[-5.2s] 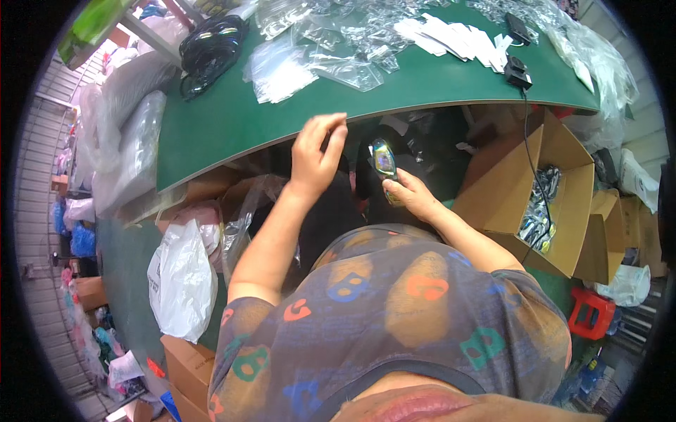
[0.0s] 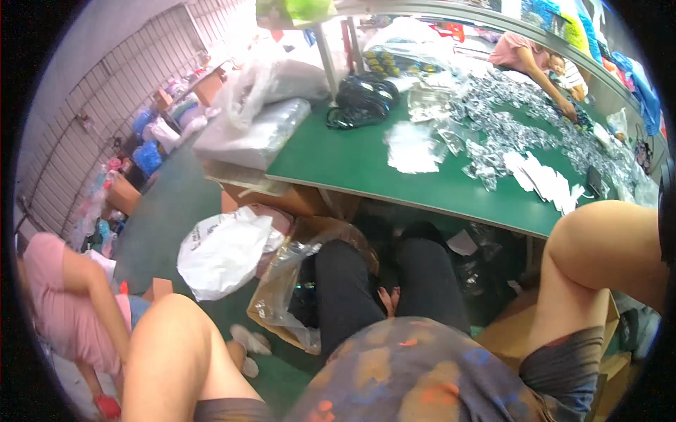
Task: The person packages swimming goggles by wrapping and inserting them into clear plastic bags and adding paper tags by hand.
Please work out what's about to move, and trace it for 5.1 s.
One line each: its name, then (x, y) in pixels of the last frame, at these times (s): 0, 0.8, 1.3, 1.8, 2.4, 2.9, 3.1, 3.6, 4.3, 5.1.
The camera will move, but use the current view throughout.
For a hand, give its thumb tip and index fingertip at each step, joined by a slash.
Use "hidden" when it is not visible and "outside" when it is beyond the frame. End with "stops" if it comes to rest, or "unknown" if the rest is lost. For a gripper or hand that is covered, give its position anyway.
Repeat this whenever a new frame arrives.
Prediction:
black swimming goggles with mirrored lenses: hidden (403, 242) (393, 239) (368, 248) (363, 251) (373, 247) (371, 246) (370, 247) (384, 256) (382, 253)
clear plastic zip bag: hidden (374, 264) (381, 271) (372, 281) (356, 276) (365, 276) (371, 278) (374, 280) (377, 280) (365, 264)
left hand: (143, 138)/(163, 87) (348, 265)/(345, 260) (363, 272)/(365, 269) (363, 279)/(364, 276) (342, 269)/(343, 266) (361, 268)/(354, 269) (364, 273)/(359, 271) (369, 281)/(367, 276) (357, 275)/(357, 272) (358, 272)/(355, 272)

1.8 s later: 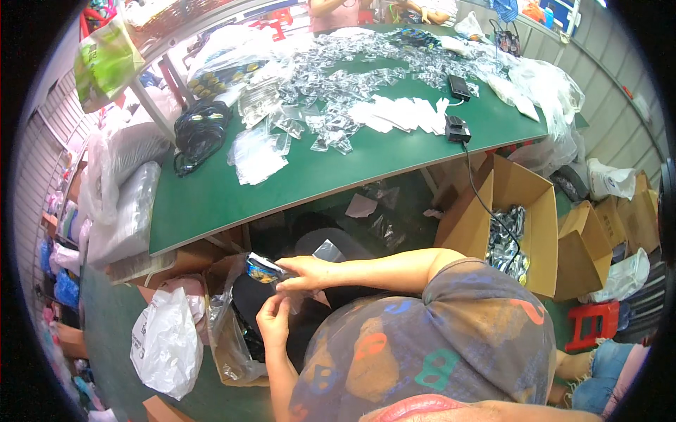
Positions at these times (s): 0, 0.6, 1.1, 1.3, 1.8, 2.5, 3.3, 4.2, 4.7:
black swimming goggles with mirrored lenses: (270, 272) (267, 279) (274, 268) (272, 269) (273, 270) (290, 270) (285, 268) (287, 281) (295, 276)
clear plastic zip bag: (295, 298) (278, 301) (284, 297) (290, 296) (294, 296) (298, 294) (277, 287) (289, 292) (289, 291)
left hand: (287, 300)/(286, 296) (265, 301)/(264, 298) (276, 293)/(271, 297) (282, 295)/(277, 297) (291, 300)/(286, 296) (279, 300)/(277, 297) (277, 298)/(275, 299) (285, 292)/(281, 289) (276, 292)/(272, 284)
right hand: (282, 290)/(277, 273) (278, 298)/(272, 288) (280, 287)/(275, 277) (279, 286)/(273, 276) (286, 288)/(280, 279) (299, 284)/(290, 273) (290, 290)/(285, 279) (297, 298)/(286, 286) (306, 292)/(306, 274)

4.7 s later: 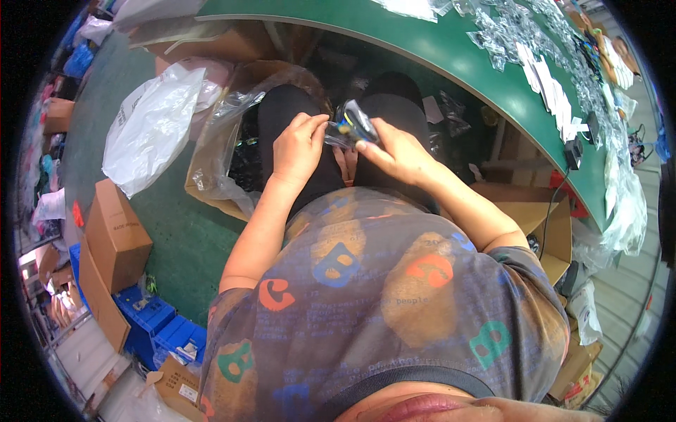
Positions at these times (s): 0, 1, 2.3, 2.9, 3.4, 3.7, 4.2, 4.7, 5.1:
black swimming goggles with mirrored lenses: (359, 124) (359, 142) (343, 143) (348, 133) (343, 130) (343, 120) (345, 160) (341, 173) (339, 177)
clear plastic zip bag: (338, 135) (340, 103) (315, 119) (340, 118) (338, 122) (339, 116) (344, 159) (333, 172) (338, 174)
left hand: (322, 126)/(324, 115) (340, 145)/(337, 143) (331, 120)/(346, 131) (335, 143)/(334, 136) (342, 148)/(342, 145) (355, 153)/(350, 147) (335, 156)/(328, 155) (308, 169)/(298, 164) (350, 191)/(347, 184)
right hand: (360, 151)/(369, 131) (366, 125)/(352, 149) (360, 163)/(355, 127) (357, 151)/(350, 137) (356, 141)/(356, 137) (357, 129)/(358, 133) (374, 139)/(373, 134) (344, 194)/(333, 171) (338, 204)/(327, 183)

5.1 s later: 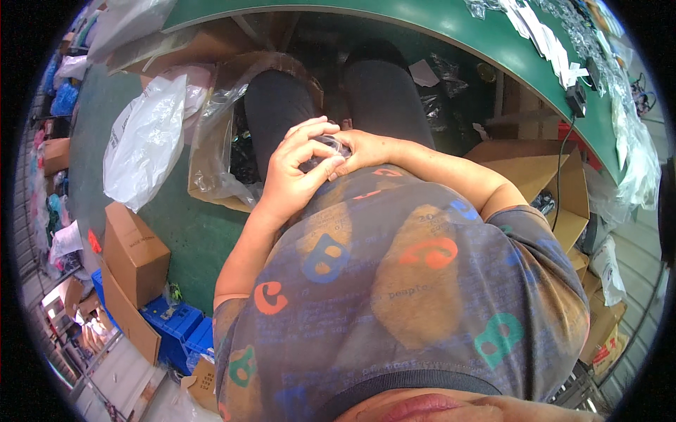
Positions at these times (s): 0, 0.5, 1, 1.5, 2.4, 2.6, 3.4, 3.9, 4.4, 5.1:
black swimming goggles with mirrored lenses: (327, 151) (323, 151) (328, 149) (333, 153) (344, 143) (346, 140) (336, 139) stops
clear plastic zip bag: (326, 149) (318, 150) (325, 147) (332, 147) (343, 135) (345, 133) (336, 129) (336, 128) (332, 127) (330, 127)
left hand: (337, 163)/(333, 157) (304, 147)/(299, 128) (323, 163)/(323, 153) (330, 149)/(330, 142) (328, 137)/(329, 132) (334, 137)/(331, 135) (323, 130)/(312, 137) (327, 128)/(317, 134) (331, 131)/(325, 123) (340, 132)/(322, 103)
right hand: (333, 180)/(320, 160) (332, 179)/(321, 154) (332, 178)/(323, 156) (344, 143)/(336, 132) (356, 121)/(351, 121) (356, 121)/(355, 119) (352, 124)/(350, 116) (351, 117)/(351, 114) (344, 120)/(343, 115) (346, 120)/(346, 116)

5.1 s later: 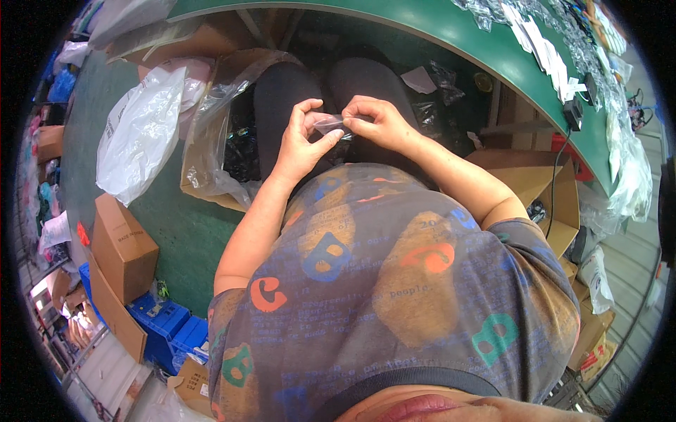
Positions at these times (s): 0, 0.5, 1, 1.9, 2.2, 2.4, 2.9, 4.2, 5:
black swimming goggles with mirrored lenses: (336, 145) (336, 147) (337, 150) (338, 145) (365, 143) (481, 141) hidden hidden hidden
clear plastic zip bag: (331, 130) (329, 127) (328, 127) (339, 139) (364, 138) (485, 134) hidden hidden hidden
black swimming goggles with mirrored lenses: hidden hidden hidden hidden hidden hidden hidden outside (380, 29)
left hand: (340, 135)/(323, 105) (342, 132)/(322, 100) (346, 136)/(321, 96) (331, 128)/(329, 128) (337, 142)/(331, 138) (310, 116)/(305, 116) (361, 81)/(357, 77) (296, 89)/(294, 88) (355, 25)/(362, 0)
right hand: (347, 124)/(347, 120) (340, 126)/(338, 118) (337, 125)/(333, 123) (355, 128)/(353, 120) (390, 141)/(386, 131) (516, 135)/(513, 127) (607, 186)/(612, 181) outside (349, 51)/(335, 34)

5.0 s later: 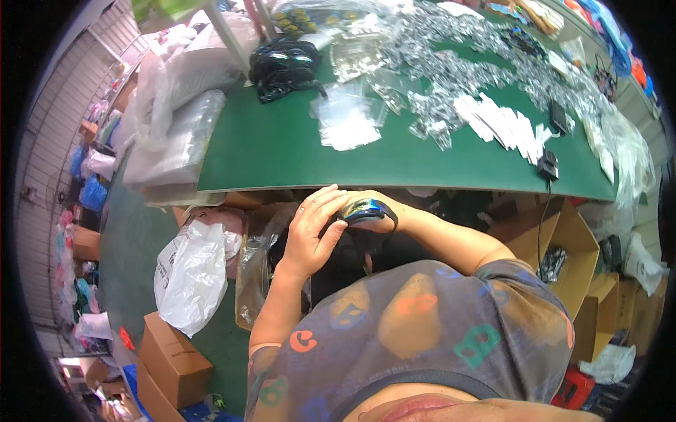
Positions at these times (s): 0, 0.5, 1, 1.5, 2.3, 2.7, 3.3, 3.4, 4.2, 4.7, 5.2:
black swimming goggles with mirrored lenses: (365, 212) (332, 232) (330, 245) (331, 246) (328, 249) (327, 250) (325, 251) (326, 251) (331, 244) (334, 239) (338, 239)
clear plastic zip bag: (389, 94) (389, 94) (389, 94) (388, 81) (332, 87) (342, 94) stops
small clear plastic piece: hidden hidden hidden hidden hidden hidden (389, 86) (392, 86) (401, 74) (384, 131) (390, 71)
left hand: (347, 224)/(347, 199) (307, 233)/(313, 213) (329, 236)/(341, 236) stops
right hand: (350, 230)/(337, 219) (379, 242)/(361, 252) (393, 102)/(400, 102) (401, 97)/(418, 93) (345, 95)/(345, 93) (369, 73)/(365, 68) (392, 86)/(404, 86) (389, 88)/(399, 88) (406, 74)/(410, 76) (370, 115)/(381, 121) (397, 69)/(394, 65)

